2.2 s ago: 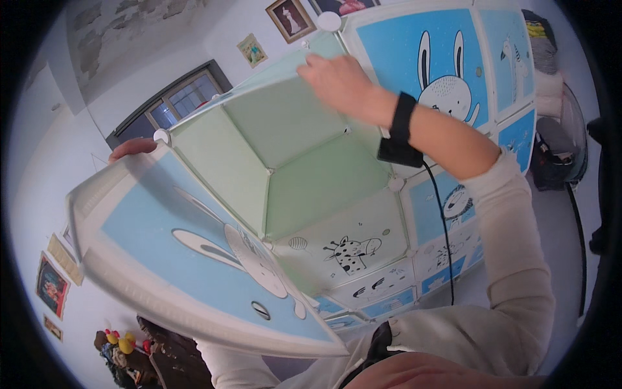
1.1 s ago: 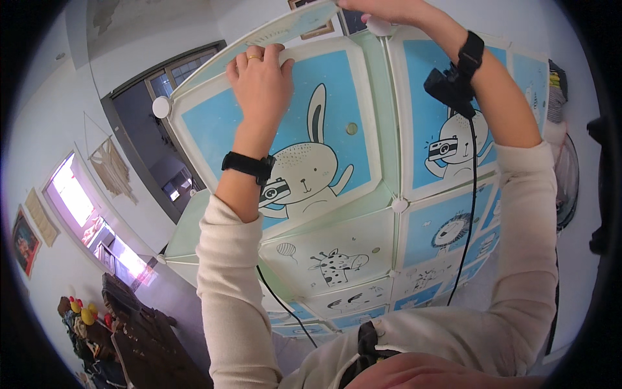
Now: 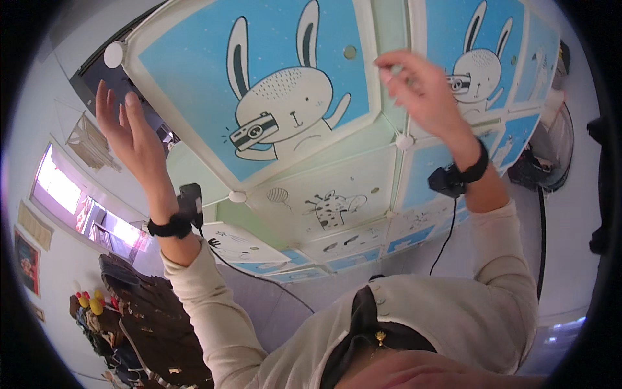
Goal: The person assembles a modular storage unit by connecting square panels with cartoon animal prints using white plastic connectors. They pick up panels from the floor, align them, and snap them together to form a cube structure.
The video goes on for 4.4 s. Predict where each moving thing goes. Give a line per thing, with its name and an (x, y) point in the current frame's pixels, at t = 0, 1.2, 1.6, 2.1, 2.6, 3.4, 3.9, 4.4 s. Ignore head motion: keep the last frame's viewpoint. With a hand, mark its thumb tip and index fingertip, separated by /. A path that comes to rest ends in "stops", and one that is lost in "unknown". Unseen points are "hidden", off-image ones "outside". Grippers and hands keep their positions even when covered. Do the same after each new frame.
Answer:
blue rabbit-print door panel: (262, 92) (264, 93) (268, 88) (271, 71) (281, 86) stops
left hand: (132, 94)/(108, 84) (127, 29)/(126, 32) (132, 27)/(121, 26) (139, 29)/(138, 21) (368, 240)/(371, 213) (540, 234)/(545, 235) (564, 229)/(570, 224) (530, 197)/(525, 197)
right hand: (389, 75)/(378, 56) (357, 55)/(358, 55) (365, 64)/(364, 61) (366, 66)/(363, 58) (434, 216)/(425, 214) (538, 242)/(540, 227) (567, 215)/(560, 206) (558, 183)/(551, 184)

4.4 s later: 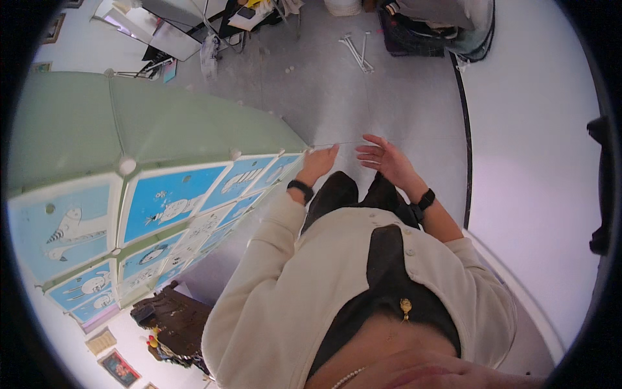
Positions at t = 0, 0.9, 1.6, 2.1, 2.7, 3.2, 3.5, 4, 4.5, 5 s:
white round plastic connectors: (290, 69) (290, 69) (289, 67) (282, 65) (271, 62) hidden hidden hidden hidden hidden
yellow bag with white handles: (253, 3) (253, 3) (253, 3) (253, 3) outside outside outside outside outside outside
left hand: (336, 153)/(333, 149) (288, 78)/(288, 82) (298, 69)/(290, 66) (300, 72)/(297, 73) (268, 59)/(270, 59) outside outside outside outside outside
right hand: (386, 137)/(365, 141) (312, 42)/(316, 45) (292, 48)/(295, 50) (285, 47)/(287, 48) (269, 3)/outside outside outside outside outside outside

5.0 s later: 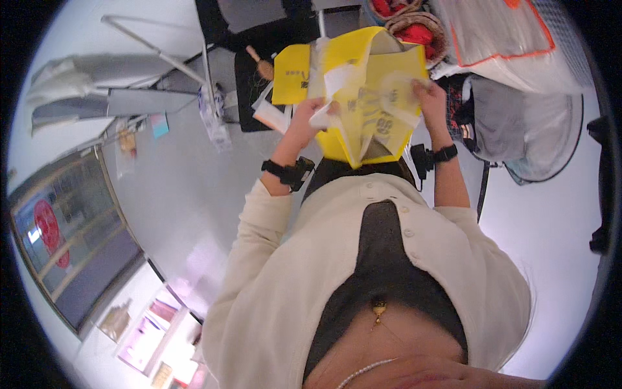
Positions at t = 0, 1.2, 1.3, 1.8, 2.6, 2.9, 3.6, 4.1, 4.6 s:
yellow bag with white handles: (369, 95) (407, 3) outside outside outside outside hidden hidden hidden
left hand: (328, 113)/(326, 114) (393, 46)/(384, 33) (384, 55)/(375, 44) (361, 147)/(349, 143) (354, 241)/(346, 238) (337, 235)/(330, 230) (239, 246)/(240, 245) (173, 252)/(175, 251) (132, 238)/(135, 237)
right hand: (414, 81)/(421, 73) (440, 12)/(439, 10) (442, 0)/outside outside (357, 142)/(359, 141) (352, 137)/(356, 137) (214, 151)/(218, 150) (160, 192)/(164, 188) (126, 181)/(129, 180)

